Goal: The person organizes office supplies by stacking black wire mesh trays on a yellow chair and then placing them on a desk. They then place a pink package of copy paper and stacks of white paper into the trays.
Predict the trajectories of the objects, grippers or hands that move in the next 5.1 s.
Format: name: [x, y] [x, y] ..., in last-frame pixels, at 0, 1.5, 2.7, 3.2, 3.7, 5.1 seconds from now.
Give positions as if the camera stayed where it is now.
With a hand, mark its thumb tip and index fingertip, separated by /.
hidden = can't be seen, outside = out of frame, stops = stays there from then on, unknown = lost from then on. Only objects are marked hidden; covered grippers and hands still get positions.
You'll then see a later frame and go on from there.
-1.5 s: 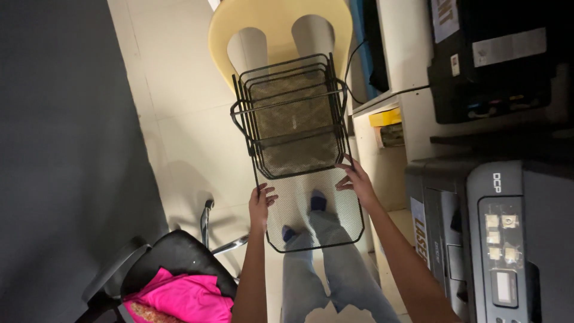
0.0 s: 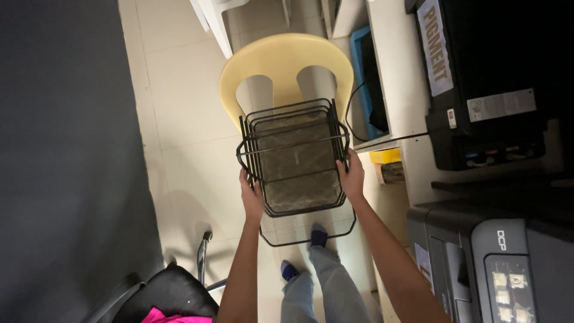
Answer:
single black wire mesh tray: [300, 190] [297, 177] [296, 169] [294, 166] [293, 165] [292, 156]
left hand: [256, 182]/[243, 168] [255, 171]/[248, 170] [255, 173]/[248, 171] [255, 172]/[248, 173] [258, 189]/[255, 184] [245, 195]/[253, 192]
right hand: [338, 161]/[348, 148] [335, 157]/[343, 153] [337, 155]/[346, 152] [336, 155]/[346, 155] [342, 173]/[346, 166] [349, 176]/[345, 173]

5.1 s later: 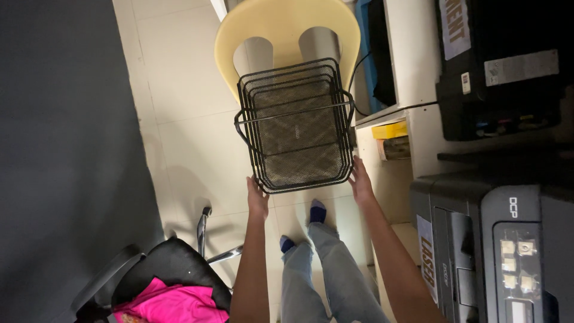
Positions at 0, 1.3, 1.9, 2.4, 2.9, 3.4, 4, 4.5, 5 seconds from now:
black wire mesh tiered tray rack: [295, 124] [290, 121] [285, 123] [327, 186] [327, 186] [327, 186] [327, 186] [303, 120] [300, 119]
left hand: [247, 178]/[255, 174] [258, 168]/[252, 158] [252, 171]/[246, 156] [307, 202]/[310, 195] outside outside [335, 227]/[345, 215] [251, 128]/[235, 108] [242, 114]/[247, 118]
right hand: [359, 159]/[353, 156] [342, 152]/[349, 138] [334, 157]/[346, 136] [334, 243]/[357, 230] outside outside [344, 258]/[359, 240] [342, 119]/[363, 108] [358, 103]/[364, 104]

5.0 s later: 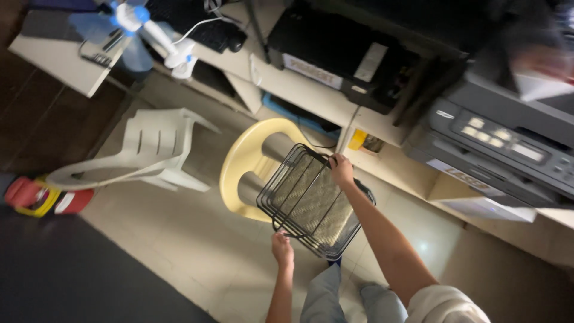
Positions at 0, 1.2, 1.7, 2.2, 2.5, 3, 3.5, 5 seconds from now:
black wire mesh tiered tray rack: [314, 201] outside outside outside outside outside outside outside
left hand: [280, 232]/[284, 231] outside/[570, 305] outside outside outside outside outside outside
right hand: [330, 159]/[333, 155] outside outside outside outside outside outside outside

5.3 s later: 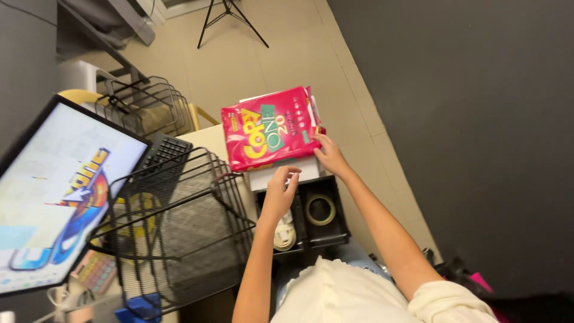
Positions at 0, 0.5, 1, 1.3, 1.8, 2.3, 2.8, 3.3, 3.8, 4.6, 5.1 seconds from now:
pink package of copy paper: [271, 128] [268, 130] [266, 130] [265, 130] [283, 145] [288, 156] [290, 165] [292, 170] [295, 168] [302, 178] [306, 247]
left hand: [297, 175]/[298, 171] [312, 173]/[312, 170] [308, 170]/[308, 166] [303, 173]/[305, 169] [300, 170]/[298, 168] [299, 189]/[296, 184] [298, 197]/[298, 195] [307, 215]/[285, 208] [302, 216]/[286, 207] [295, 226]/[288, 218] [283, 309]/[280, 299]
right hand: [316, 149]/[314, 137] [314, 141]/[314, 127] [308, 136]/[307, 137] [301, 138]/[303, 139] [314, 166]/[309, 169] [349, 138]/[344, 138] [333, 150]/[334, 158] [328, 158]/[328, 165] [335, 162]/[329, 165] [337, 176]/[329, 170] [345, 257]/[338, 244]

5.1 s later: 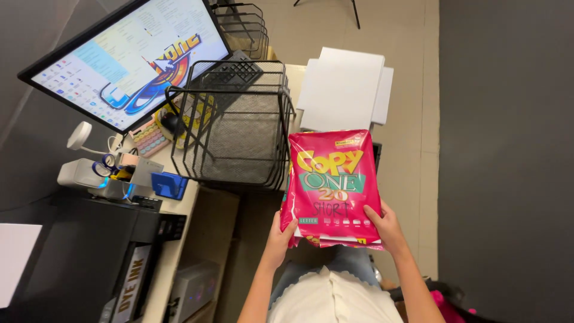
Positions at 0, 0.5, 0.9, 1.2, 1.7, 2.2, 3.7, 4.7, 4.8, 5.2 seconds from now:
pink package of copy paper: [333, 187] [310, 245] [286, 254] [261, 244] [250, 235] [245, 231] [247, 180] [248, 153] [248, 154] [251, 143]
left hand: [295, 218]/[294, 212] [265, 277]/[266, 267] [242, 290]/[244, 281] [222, 283]/[224, 272] [215, 269]/[218, 259] [202, 261]/[211, 251] [213, 217]/[208, 208] [201, 189]/[207, 186] [199, 187]/[210, 184] [195, 185]/[208, 178]
right hand: [366, 206]/[363, 196] [340, 271]/[339, 259] [315, 277]/[315, 262] [289, 264]/[289, 251] [273, 260]/[275, 244] [264, 261]/[270, 238] [267, 221]/[276, 205] [276, 192]/[271, 192] [278, 189]/[271, 189] [281, 183]/[274, 179]

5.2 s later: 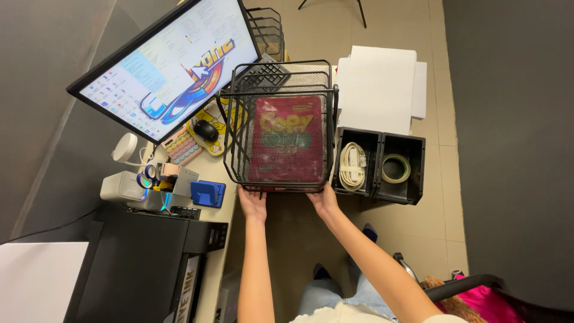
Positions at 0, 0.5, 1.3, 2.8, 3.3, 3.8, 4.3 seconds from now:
stack of white paper: [379, 90] [379, 90] [379, 90] [394, 78] [403, 81] [397, 26] [399, 54]
left hand: [238, 186]/[247, 179] [266, 196]/[273, 192] [375, 109]/[373, 107] [369, 87]/[361, 95] [392, 87]/[384, 86] [395, 42]/[376, 42] [395, 51]/[376, 52]
right hand: [324, 178]/[315, 175] [330, 184]/[326, 178] [416, 119]/[415, 113] [440, 82]/[429, 79] [442, 68]/[428, 73] [446, 33]/[450, 17] [443, 49]/[442, 39]

